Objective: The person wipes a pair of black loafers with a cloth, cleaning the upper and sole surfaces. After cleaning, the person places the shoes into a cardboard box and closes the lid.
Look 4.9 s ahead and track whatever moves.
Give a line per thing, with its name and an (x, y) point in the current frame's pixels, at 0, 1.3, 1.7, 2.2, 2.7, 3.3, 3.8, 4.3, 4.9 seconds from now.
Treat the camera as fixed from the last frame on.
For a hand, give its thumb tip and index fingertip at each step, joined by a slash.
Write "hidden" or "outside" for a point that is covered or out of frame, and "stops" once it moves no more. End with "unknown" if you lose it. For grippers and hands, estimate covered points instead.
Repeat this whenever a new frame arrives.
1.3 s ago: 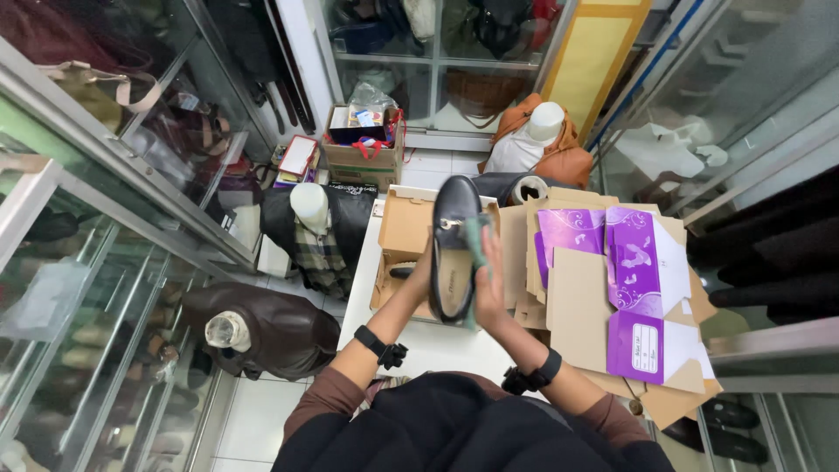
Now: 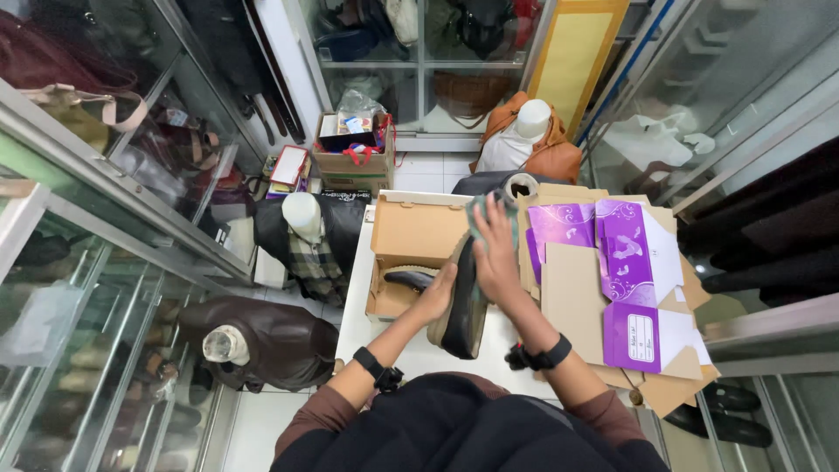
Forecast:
black loafer with metal buckle: (464, 291) (449, 262) (414, 243) (368, 256) (416, 277) (423, 300) (420, 302) stops
green cloth: (482, 218) (467, 259) (454, 289) (498, 343) (488, 343) stops
left hand: (452, 266)/(456, 255) (428, 245)/(462, 245) (388, 228)/(438, 223) (338, 250)/(369, 240) (410, 273)/(377, 267) (395, 308)/(387, 296) (392, 312)/(383, 296) (393, 319)/(382, 297) (394, 316)/(382, 284)
right hand: (471, 243)/(471, 208) (478, 260)/(482, 219) (458, 295)/(452, 273) (505, 328)/(499, 317) (432, 316)/(442, 266) (452, 320)/(442, 284) (441, 303)/(446, 287) (441, 308)/(451, 303) (438, 308)/(449, 289)

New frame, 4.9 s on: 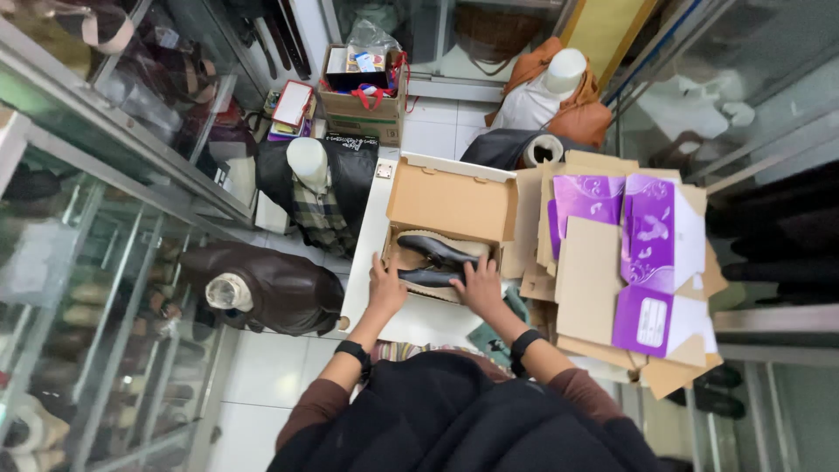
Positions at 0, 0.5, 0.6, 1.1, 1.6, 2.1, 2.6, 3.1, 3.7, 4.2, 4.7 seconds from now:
black loafer with metal buckle: (430, 279) (437, 282) (445, 285) (444, 297) stops
cardboard shoebox with hinged lid: (447, 236) (447, 236) (447, 236) (460, 250) (459, 266) (458, 271) stops
left hand: (403, 285)/(392, 251) (403, 280)/(395, 264) (403, 268)/(394, 263) (397, 218)/(393, 210) (394, 244)/(392, 240) (393, 249)/(390, 250) (400, 251)/(387, 261) (395, 247)/(388, 254) (391, 252)/(387, 256) (393, 261)/(393, 254) (393, 255)/(392, 249)
right hand: (450, 281)/(463, 262) (454, 285)/(471, 257) (472, 264)/(489, 250) (514, 233)/(520, 236) (511, 260)/(516, 259) (514, 260)/(517, 261) (513, 262)/(517, 264) (512, 266)/(513, 262) (510, 268)/(510, 262) (515, 266)/(517, 263) (513, 261)/(515, 261)

